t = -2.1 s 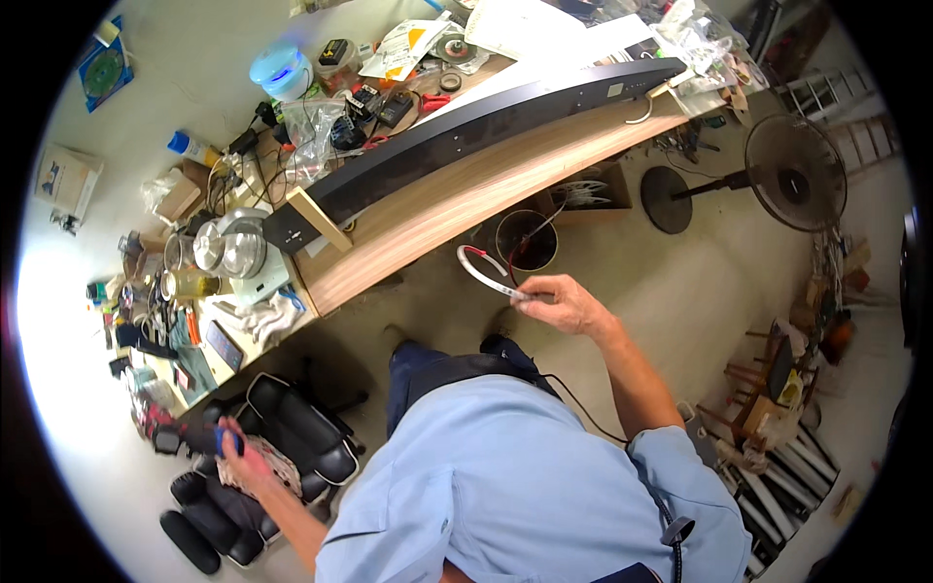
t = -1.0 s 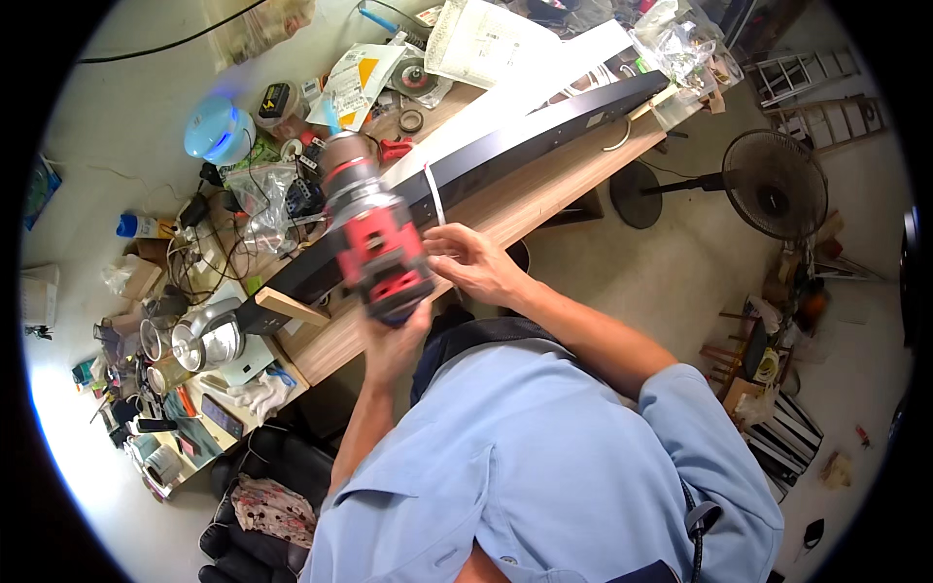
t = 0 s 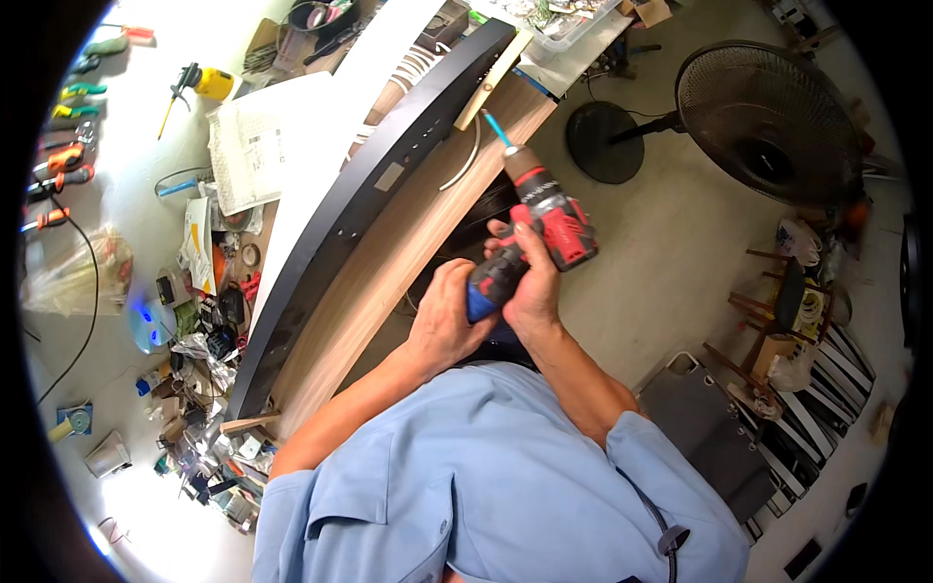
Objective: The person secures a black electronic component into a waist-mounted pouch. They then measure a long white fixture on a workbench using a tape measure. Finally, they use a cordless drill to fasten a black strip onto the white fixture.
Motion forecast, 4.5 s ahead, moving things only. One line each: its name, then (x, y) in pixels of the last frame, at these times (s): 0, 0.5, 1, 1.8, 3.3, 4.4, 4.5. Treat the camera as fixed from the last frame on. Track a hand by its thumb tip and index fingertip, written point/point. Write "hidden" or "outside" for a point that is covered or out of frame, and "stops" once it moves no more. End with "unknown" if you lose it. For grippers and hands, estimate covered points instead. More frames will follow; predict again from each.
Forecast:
red and black cordless drill: (536, 233) (606, 209) (592, 201) (581, 184) (549, 164) (553, 153) (553, 151)
long black light fixture housing with white interior: (344, 216) (344, 216) (344, 216) (344, 216) (329, 207) (341, 192) (339, 191)
left hand: (491, 313)/(476, 266) (475, 135)/(451, 118) (482, 123)/(461, 126) (488, 135)/(474, 124) (477, 95)/(438, 66) (476, 102)/(434, 77) (476, 101)/(433, 78)
right hand: (523, 225)/(515, 213) (599, 201)/(590, 195) (580, 195)/(571, 191) (568, 180)/(554, 176) (544, 153)/(528, 152) (526, 160)/(528, 157) (525, 159)/(529, 156)

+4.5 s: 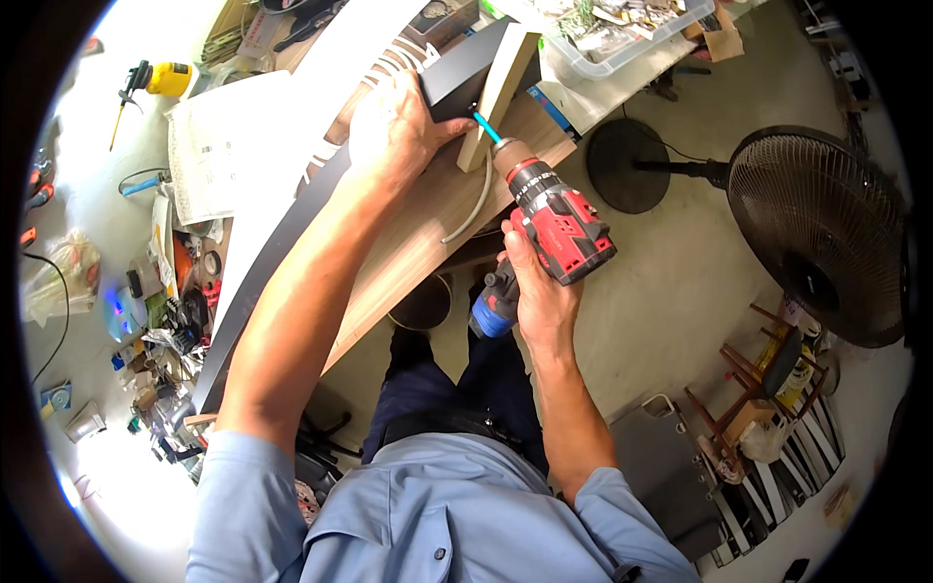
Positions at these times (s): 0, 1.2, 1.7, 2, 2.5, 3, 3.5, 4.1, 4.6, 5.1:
red and black cordless drill: (551, 227) (548, 197) (553, 198) (552, 199) (554, 201) (561, 227) (580, 271) (498, 273) (488, 261) (485, 262)
long black light fixture housing with white interior: (303, 207) (293, 211) (293, 211) (292, 211) (293, 210) (293, 204) (293, 204) (268, 261) (264, 251) (265, 246)
left hand: (467, 127)/(414, 90) (462, 112)/(408, 68) (464, 112)/(407, 71) (463, 110)/(407, 67) (462, 114)/(403, 81) (452, 116)/(459, 73) (389, 147)/(388, 133) (376, 170)/(338, 139) (390, 168)/(335, 131) (394, 169)/(336, 134)
right hand: (509, 236)/(518, 225) (506, 209)/(521, 194) (508, 212)/(522, 193) (513, 212)/(524, 192) (516, 214)/(525, 199) (526, 239)/(536, 215) (552, 280)/(551, 255) (465, 288)/(469, 272) (451, 281)/(457, 258) (446, 283)/(453, 266)

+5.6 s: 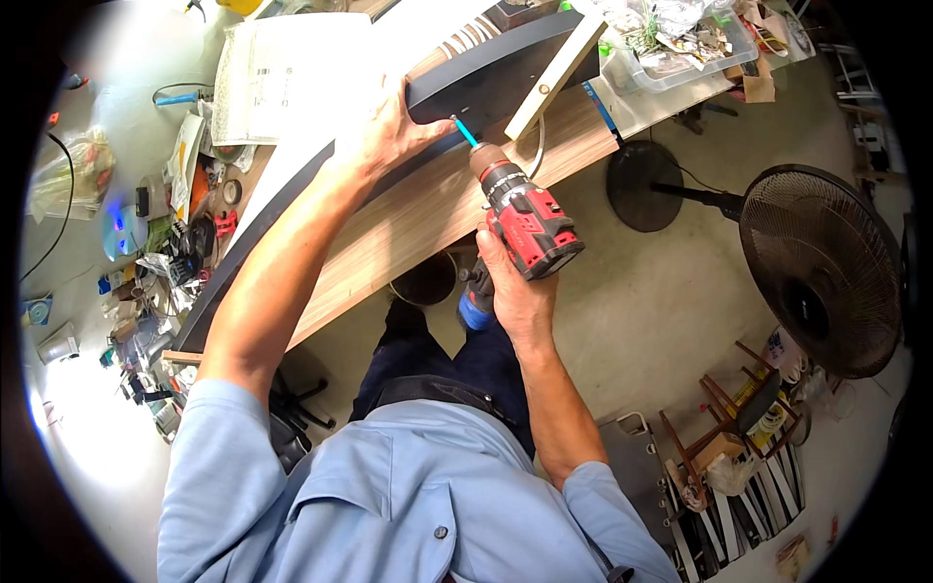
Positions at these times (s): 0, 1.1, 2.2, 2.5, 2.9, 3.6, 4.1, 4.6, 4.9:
red and black cordless drill: (522, 222) (516, 221) (532, 244) (520, 251) (560, 282) (489, 319) (559, 374) (608, 362) (594, 314)
long black light fixture housing with white interior: (309, 169) (324, 170) (333, 181) (333, 181) (333, 181) (333, 181) (333, 181) (333, 181) (351, 185)
left hand: (453, 128)/(404, 83) (454, 126)/(408, 80) (446, 145)/(456, 104) (447, 153)/(458, 134) (398, 130)/(393, 140) (231, 303)/(242, 307) (554, 81)/(564, 85) (554, 31)/(543, 35) (298, 251)/(261, 209)
right hand: (484, 235)/(495, 220) (479, 234)/(493, 220) (493, 259)/(503, 243) (483, 271)/(495, 250) (521, 296)/(524, 272) (458, 348)/(477, 329) (527, 384)/(543, 376) (580, 372)/(589, 365) (568, 338)/(580, 328)

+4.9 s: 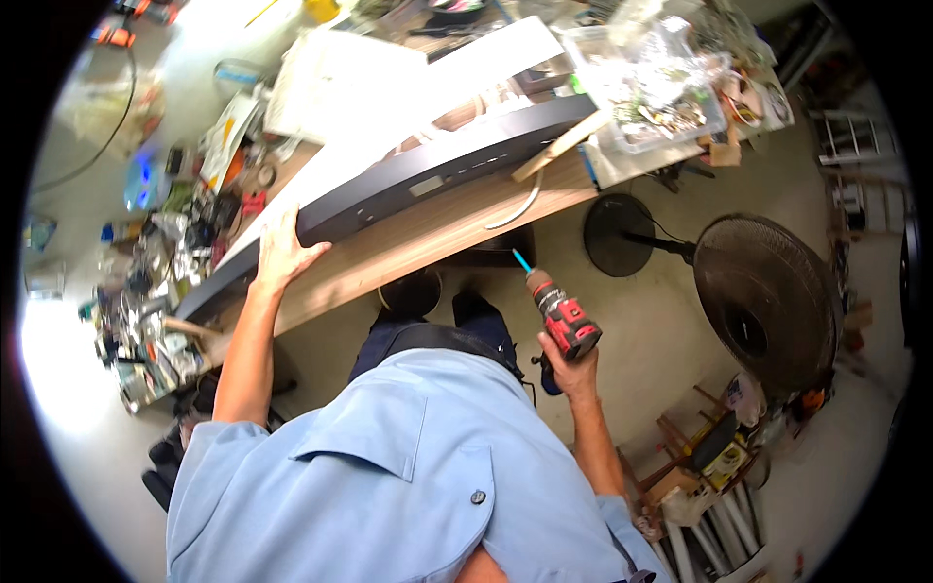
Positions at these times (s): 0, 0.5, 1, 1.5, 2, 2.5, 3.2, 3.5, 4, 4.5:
red and black cordless drill: (564, 321) (544, 288) (532, 300) (502, 267) (293, 191) (272, 172) (267, 167) (267, 167) (267, 167) hidden
long black light fixture housing with white interior: (372, 194) (365, 220) (383, 249) (369, 248) stops
small white LED driver with wires: hidden hidden hidden hidden hidden (540, 149) (537, 146) (485, 148) (258, 379) (368, 519)
left hand: (322, 240)/(297, 197) (312, 273)/(300, 249) (343, 297)/(338, 283) (338, 287)/(340, 275) (262, 226)/(276, 226) (237, 203)/(245, 193) (248, 239)/(244, 230) (308, 299)/(313, 292) (256, 348)/(268, 343) (367, 516)/(366, 509)
right hand: (542, 337)/(552, 331) (505, 310)/(514, 294) (487, 316)/(496, 300) (457, 289)/(462, 264) (275, 170)/(272, 184) (485, 168)/(495, 169) (581, 132)/(587, 137) (517, 165)/(540, 164) (312, 376)/(305, 362) (373, 414)/(370, 396)

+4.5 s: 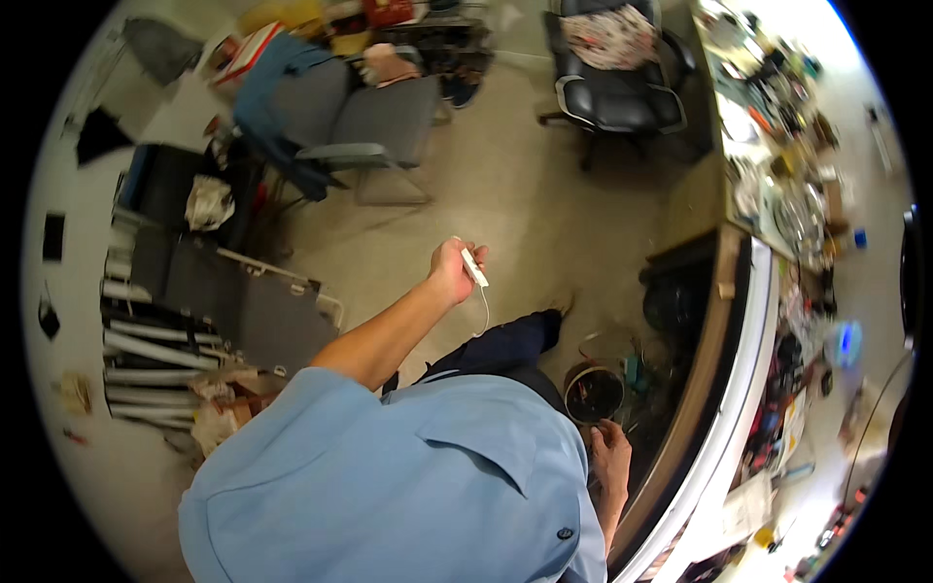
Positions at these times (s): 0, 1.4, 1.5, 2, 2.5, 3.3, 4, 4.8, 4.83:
small white LED driver with wires: (474, 268) (201, 149) (201, 123) (255, 103) (298, 69) (377, 63) hidden hidden hidden
left hand: (466, 239)/(474, 243) (204, 161)/(209, 159) (203, 136)/(208, 133) (260, 112)/(266, 114) (301, 81)/(307, 83) (377, 73)/(380, 74) (292, 142)/(289, 148) (324, 182)/(321, 186) (325, 184)/(322, 187)
right hand: (597, 430)/(604, 423) (430, 180)/(444, 186) (414, 167)/(429, 172) (280, 130)/(291, 128) (303, 179)/(311, 188) (242, 206)/(238, 215) (266, 219)/(268, 229) (282, 290)/(288, 296) (286, 297)/(292, 303)

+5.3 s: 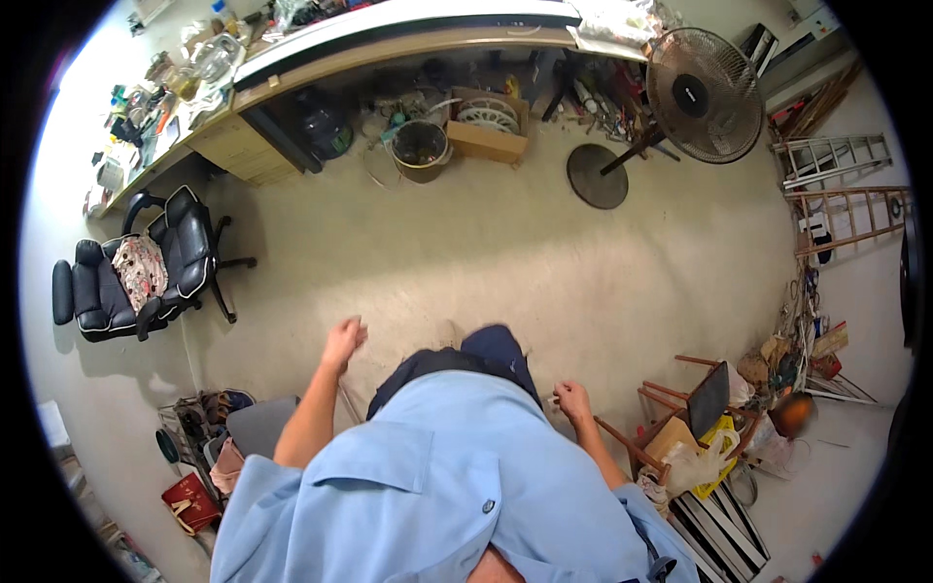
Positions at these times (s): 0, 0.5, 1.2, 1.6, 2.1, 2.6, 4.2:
white LED strip with red backing: (423, 114) (423, 114) (423, 114) (433, 106) (449, 93) (449, 42) outside
left hand: (357, 322)/(361, 320) (415, 240)/(417, 243) (440, 183)/(429, 185) (454, 192)/(438, 196) (420, 97)/(437, 124) (397, 34)/(412, 33) outside
right hand: (554, 384)/(553, 386) (580, 253)/(582, 258) (469, 116)/(473, 115) (458, 114)/(460, 114) (459, 84)/(463, 91) (490, 4)/(489, 8) outside

